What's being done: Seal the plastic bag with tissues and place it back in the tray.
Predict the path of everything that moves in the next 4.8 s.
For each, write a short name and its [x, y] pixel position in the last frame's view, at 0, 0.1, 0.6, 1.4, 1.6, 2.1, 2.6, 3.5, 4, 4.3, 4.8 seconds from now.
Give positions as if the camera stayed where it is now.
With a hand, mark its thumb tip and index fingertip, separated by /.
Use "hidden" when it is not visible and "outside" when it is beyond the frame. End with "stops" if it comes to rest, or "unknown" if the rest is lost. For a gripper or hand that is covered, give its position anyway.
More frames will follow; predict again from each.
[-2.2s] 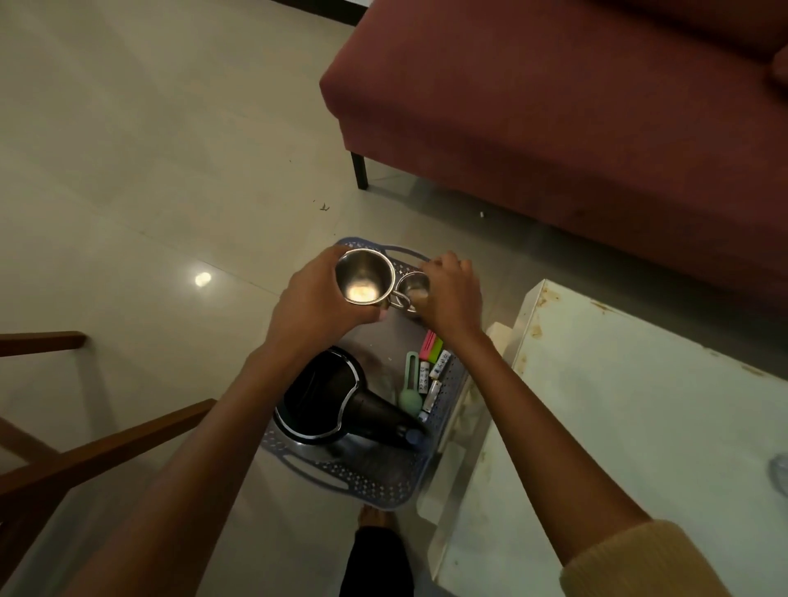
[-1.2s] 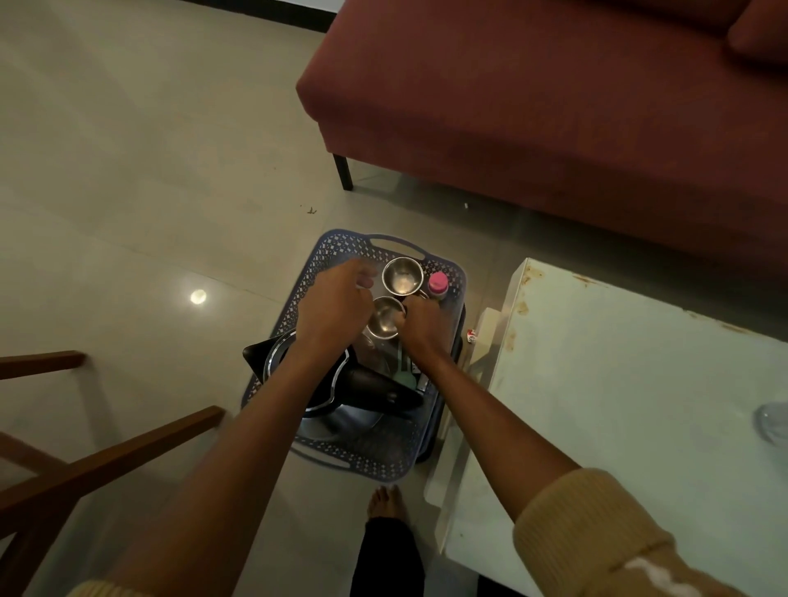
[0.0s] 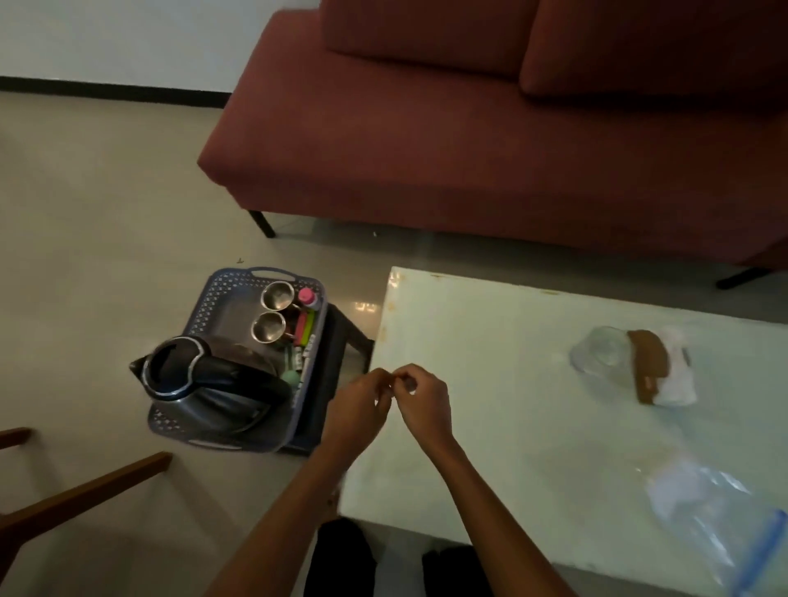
clear zip bag with tissues: [712, 517] [712, 517] [712, 517] [710, 514] [701, 512] [773, 506] outside [732, 501] [751, 485] [764, 501] [727, 471]
left hand: [386, 384]/[393, 382] [422, 408]/[429, 409] [558, 483]/[567, 493] [723, 513]/[713, 504] [716, 515]/[713, 509] [764, 500]/[782, 500] outside [781, 538]/[786, 524] [702, 479]/[683, 429] [706, 476]/[711, 432] [704, 479]/[667, 441]
right hand: [396, 378]/[390, 376] [433, 406]/[428, 405] [575, 480]/[558, 480] outside [775, 552]/[785, 563] outside outside outside outside outside outside

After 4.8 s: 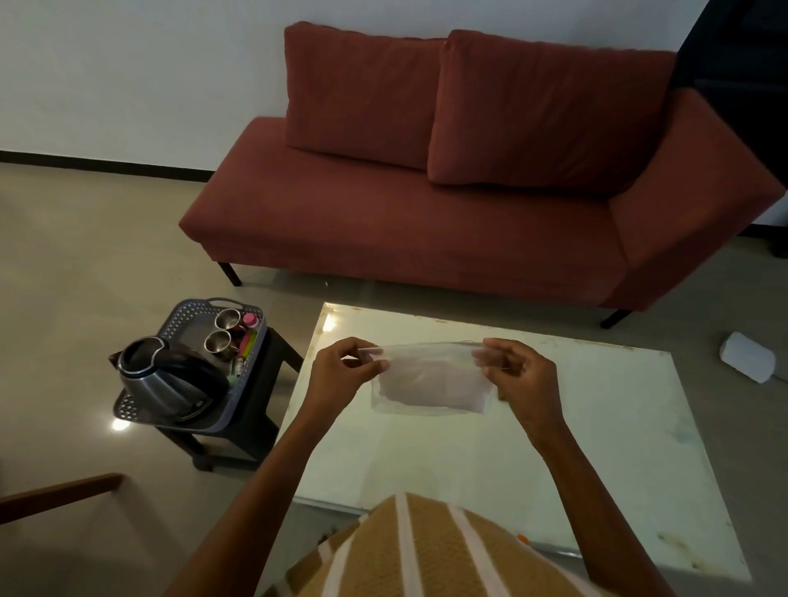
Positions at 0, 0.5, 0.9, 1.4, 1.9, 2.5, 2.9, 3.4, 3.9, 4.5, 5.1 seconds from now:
clear zip bag with tissues: [432, 378] [435, 370] [432, 370] [444, 344] [450, 378] [442, 397] [308, 381] [246, 355] [233, 363] [143, 299] [180, 334]
left hand: [387, 362]/[379, 350] [377, 327]/[379, 329] [372, 320]/[371, 320] [425, 353]/[423, 339] [444, 380]/[427, 366] [423, 407]/[411, 386] [286, 392]/[282, 372] [209, 359]/[201, 333] [229, 345]/[236, 335] [128, 306]/[131, 297] [168, 341]/[173, 341]
right hand: [484, 362]/[485, 340] [490, 344]/[482, 341] [470, 383]/[468, 355] [467, 375]/[474, 353] [505, 359]/[502, 337] [449, 381]/[453, 365] [307, 383]/[316, 358] [246, 362]/[266, 335] [249, 335]/[249, 326] [146, 317]/[158, 312] [126, 368]/[145, 336]

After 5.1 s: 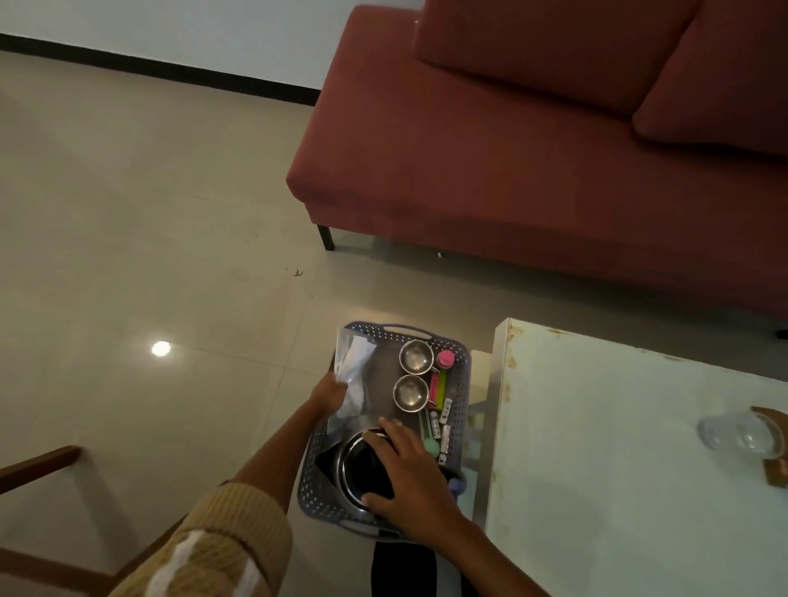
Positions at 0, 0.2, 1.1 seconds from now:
left hand: [342, 387]/[340, 380] [349, 382]/[340, 365] [344, 418]/[334, 377]

